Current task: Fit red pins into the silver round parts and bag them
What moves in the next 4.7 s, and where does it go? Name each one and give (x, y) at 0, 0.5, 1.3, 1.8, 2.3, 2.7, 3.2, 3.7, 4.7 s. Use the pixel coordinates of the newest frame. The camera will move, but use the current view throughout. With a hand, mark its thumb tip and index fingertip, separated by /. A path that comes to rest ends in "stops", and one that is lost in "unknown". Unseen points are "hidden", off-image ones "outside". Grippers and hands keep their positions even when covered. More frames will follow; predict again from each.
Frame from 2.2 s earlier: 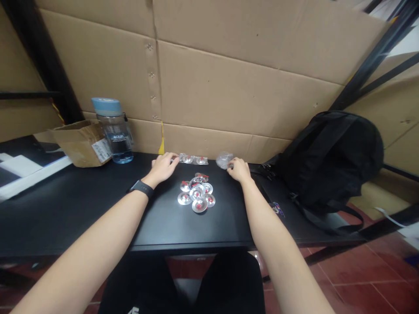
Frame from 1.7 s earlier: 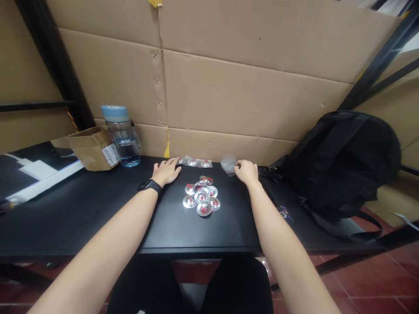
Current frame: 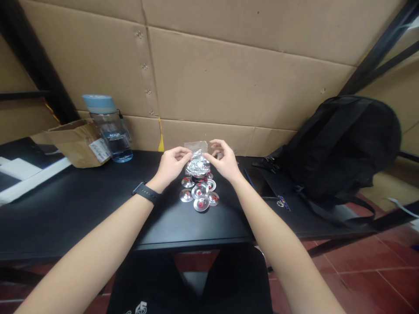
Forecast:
small clear plastic bag: (197, 157) (198, 157) (225, 152) (222, 155) (222, 154) hidden hidden hidden hidden
small clear plastic bag: (188, 154) (188, 154) (188, 154) (188, 154) (190, 155) (183, 156) (195, 161) (194, 162) (188, 143)
left hand: (194, 154)/(192, 155) (192, 154)/(191, 153) (175, 159)/(177, 156) (186, 156)/(187, 152) (188, 160)/(189, 153) (182, 159)/(180, 161) (195, 156)/(196, 155) (196, 158)/(194, 154) (195, 154)/(194, 150)
right hand: (206, 153)/(210, 145) (206, 160)/(202, 161) (223, 161)/(223, 154) (226, 158)/(223, 153) (226, 157)/(224, 157) (221, 156)/(217, 157) (198, 160)/(198, 160) (199, 161)/(199, 163) (200, 161)/(193, 154)

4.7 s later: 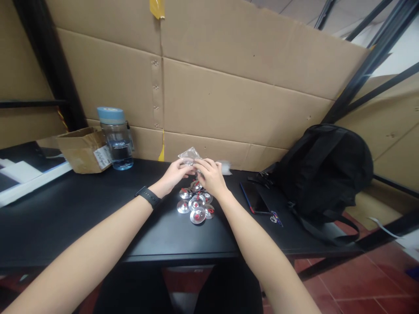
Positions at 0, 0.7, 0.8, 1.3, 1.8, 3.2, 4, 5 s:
small clear plastic bag: (189, 157) (222, 151) (230, 155) (220, 167) (218, 166) hidden hidden hidden
small clear plastic bag: (200, 168) (200, 168) (200, 168) (200, 168) (200, 168) (194, 168) (199, 169) (185, 162)
left hand: (194, 167)/(194, 162) (183, 163)/(184, 164) (182, 167)/(184, 166) (187, 171)/(191, 170) (188, 172)/(192, 173) (193, 175)/(191, 167) (199, 171)/(198, 173) (182, 166)/(182, 165)
right hand: (199, 173)/(193, 166) (225, 162)/(221, 160) (232, 165)/(228, 163) (221, 173)/(221, 172) (222, 172)/(221, 169) (198, 162)/(192, 158) (205, 172)/(207, 163) (220, 166)/(217, 166)

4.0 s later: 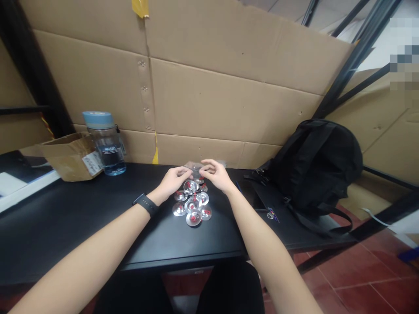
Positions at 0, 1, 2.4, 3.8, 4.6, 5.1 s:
small clear plastic bag: (194, 169) (179, 163) hidden hidden hidden hidden
silver round part: hidden hidden (189, 188) (192, 176) (215, 184) hidden
left hand: (193, 172)/(193, 174) (177, 167)/(176, 167) (188, 184)/(191, 182) (192, 175)/(192, 176) (192, 189)/(189, 186) (190, 179)/(191, 180)
right hand: (199, 173)/(201, 163) (214, 166)/(212, 165) (194, 187)/(193, 177) (189, 180)/(191, 170) (212, 181)/(213, 176) (200, 181)/(200, 170)

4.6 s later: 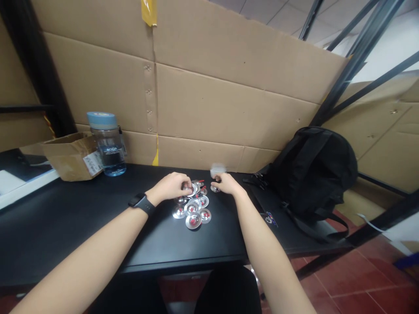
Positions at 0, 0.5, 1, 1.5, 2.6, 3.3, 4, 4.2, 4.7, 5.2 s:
silver round part: (192, 189) (195, 186) (210, 175) (215, 186) hidden hidden hidden hidden hidden hidden
silver round part: hidden hidden (195, 187) (195, 187) (198, 181) (214, 186) hidden hidden hidden hidden
silver round part: hidden hidden hidden hidden hidden (197, 187) (195, 179) (195, 179) (214, 184) (213, 187)
red pin: hidden hidden (182, 176) (177, 183) hidden hidden hidden hidden hidden hidden
red pin: hidden hidden hidden hidden hidden hidden (200, 176) (197, 177) (177, 182) hidden
left hand: (192, 191)/(190, 189) (191, 182)/(191, 183) (182, 177)/(181, 177) (177, 182)/(179, 182) (193, 182)/(193, 185) (176, 181)/(177, 180) (198, 183)/(197, 182) (196, 181)/(194, 184) (177, 181)/(178, 179) (192, 189)/(192, 192)
right hand: (212, 185)/(212, 180) (200, 184)/(201, 173) (206, 183)/(204, 169) (214, 190)/(213, 183) (192, 190)/(190, 174) (211, 192)/(209, 183) (199, 176)/(201, 176) (194, 182)/(197, 178) (213, 189)/(213, 184) (210, 192)/(208, 185)

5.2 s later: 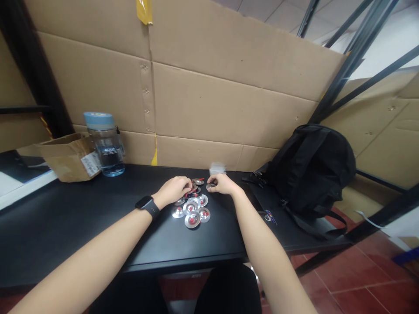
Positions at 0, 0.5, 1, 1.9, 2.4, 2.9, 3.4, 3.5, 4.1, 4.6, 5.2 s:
silver round part: (192, 188) (193, 181) (199, 182) (198, 182) (198, 182) (198, 181) (196, 181) (197, 179) (212, 187) hidden hidden
silver round part: hidden hidden (179, 190) (171, 192) (171, 193) hidden hidden hidden hidden hidden hidden
red pin: hidden (193, 179) (179, 177) hidden hidden hidden hidden hidden hidden hidden hidden
left hand: (190, 188)/(191, 191) (193, 179)/(193, 179) (180, 177)/(181, 177) (171, 194)/(172, 191) (168, 198)/(171, 193) (173, 193)/(171, 186) (195, 177)/(188, 171) (193, 175)/(191, 172) (176, 205)/(176, 201) (184, 191)/(178, 193) (189, 180)/(191, 179)
right hand: (209, 191)/(207, 184) (192, 186)/(193, 178) (194, 187)/(191, 183) (192, 184)/(190, 185) (192, 186)/(191, 181) (192, 185)/(190, 178) (184, 189)/(185, 177) (188, 186)/(188, 173) (210, 193)/(208, 184) (204, 183)/(201, 182) (200, 174)/(200, 177)

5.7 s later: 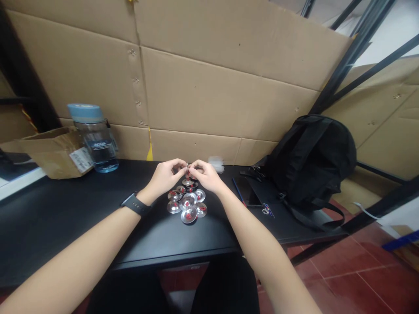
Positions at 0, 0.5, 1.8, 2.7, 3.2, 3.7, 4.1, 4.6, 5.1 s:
silver round part: hidden hidden (192, 177) (189, 176) (209, 181) hidden hidden hidden hidden
silver round part: hidden hidden hidden hidden (188, 181) (187, 182) (191, 174) (189, 172) (209, 181)
red pin: (188, 173) hidden (169, 176) hidden hidden hidden hidden hidden hidden
red pin: hidden hidden hidden (193, 177) (169, 175) hidden hidden hidden hidden
red pin: hidden hidden hidden hidden (188, 179) (190, 177) (192, 175) (188, 173) (170, 171)
left hand: (187, 169)/(187, 168) (185, 173)/(184, 173) (168, 176)/(170, 175) (192, 178)/(189, 176) (168, 175)/(167, 173) (171, 173)/(170, 175) (178, 178)/(180, 178) (183, 175)/(185, 175) (166, 174)/(166, 174)
right hand: (188, 169)/(190, 172) (184, 175)/(188, 169) (197, 180)/(193, 176) (190, 171)/(189, 171) (211, 173)/(209, 174) (191, 181)/(185, 181) (193, 176)/(186, 172) (182, 182)/(182, 167) (207, 187)/(208, 180)

